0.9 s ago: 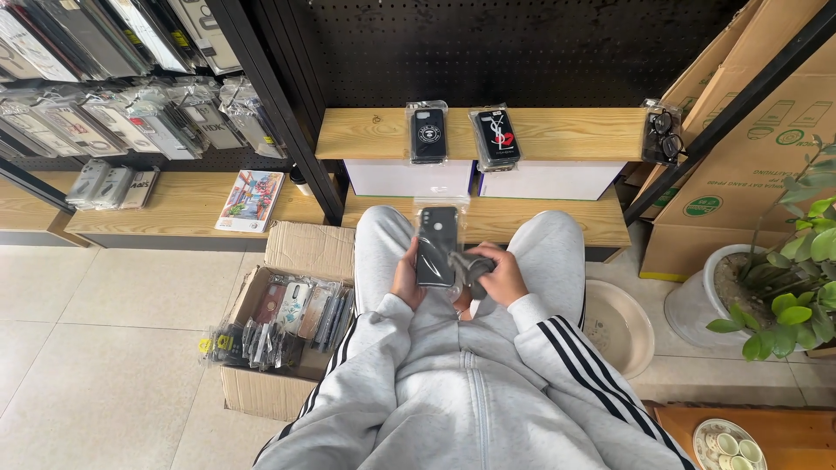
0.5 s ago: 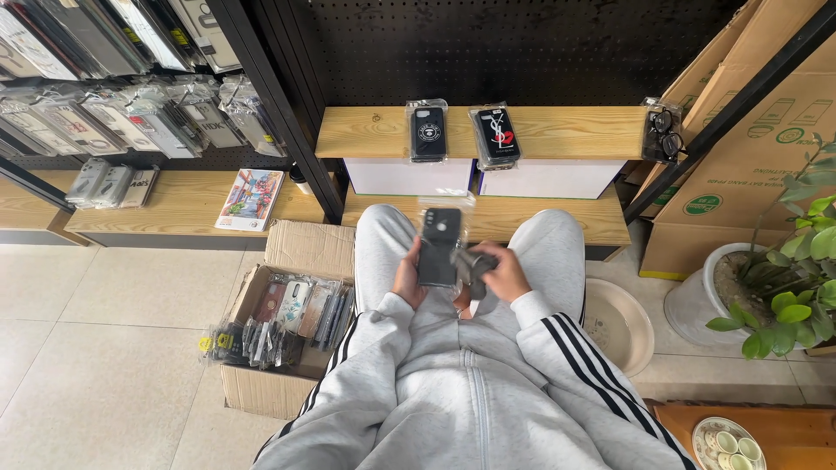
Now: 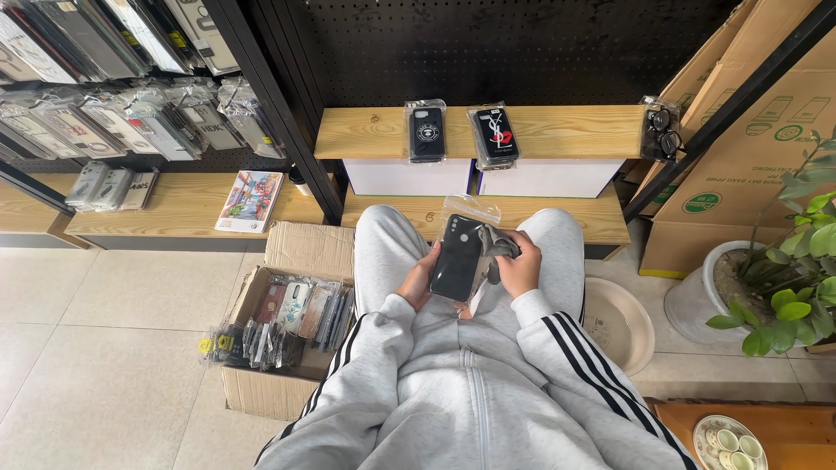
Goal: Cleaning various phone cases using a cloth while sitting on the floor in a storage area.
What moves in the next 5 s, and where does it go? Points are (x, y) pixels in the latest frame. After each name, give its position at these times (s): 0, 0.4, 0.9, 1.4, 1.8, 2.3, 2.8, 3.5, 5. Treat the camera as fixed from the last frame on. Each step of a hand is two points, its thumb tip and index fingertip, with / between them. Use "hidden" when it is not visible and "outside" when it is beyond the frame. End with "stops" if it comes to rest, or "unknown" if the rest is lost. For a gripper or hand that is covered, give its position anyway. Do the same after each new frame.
black phone case in clear plastic bag: (458, 256) (460, 262) (459, 264) (462, 269) (463, 274) (464, 260) (462, 263) (454, 252) (451, 251)
dark gray cleaning cloth: (498, 247) (492, 248) (483, 253) (488, 247) (479, 254) (502, 247) (483, 254) (456, 283) (492, 252)
left hand: (436, 241)/(454, 249) (440, 243)/(461, 245) (440, 244)/(463, 249) (456, 246)/(469, 257) (469, 245)/(468, 260) (444, 239)/(461, 244) (443, 242)/(461, 247) (431, 237)/(451, 238) (424, 238)/(446, 242)
right hand: (495, 251)/(494, 238) (493, 258)/(490, 239) (486, 259)/(480, 243) (489, 254)/(486, 238) (480, 261)/(475, 247) (497, 252)/(498, 236) (481, 262)/(473, 247) (458, 284)/(449, 277) (488, 255)/(484, 240)

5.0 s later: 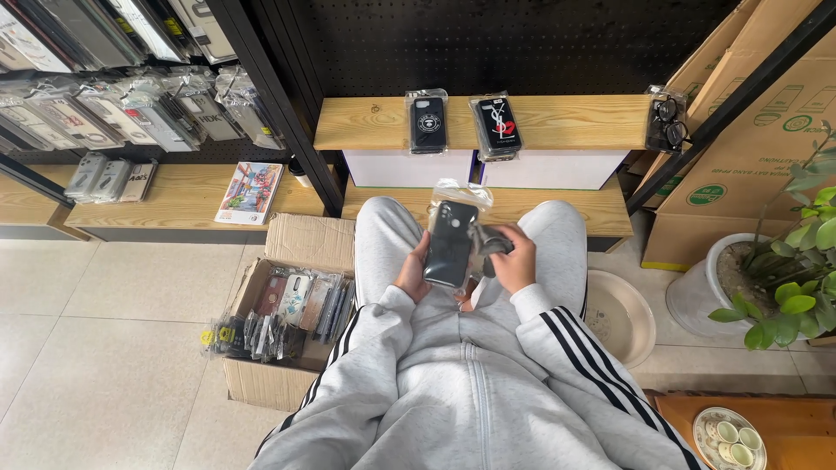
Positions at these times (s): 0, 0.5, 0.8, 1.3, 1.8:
black phone case in clear plastic bag: (451, 243) (437, 235) (458, 250) (464, 257) (464, 267)
dark gray cleaning cloth: (492, 244) (475, 257) (506, 238) (506, 238) (494, 238)
left hand: (423, 230)/(446, 234) (411, 230)/(430, 230) (433, 234)/(448, 235) (450, 239)/(474, 244) (465, 248)/(478, 262)
right hand: (488, 247)/(484, 232) (478, 258)/(469, 245) (499, 240)/(498, 226) (501, 241)/(503, 227) (493, 247)/(490, 228)

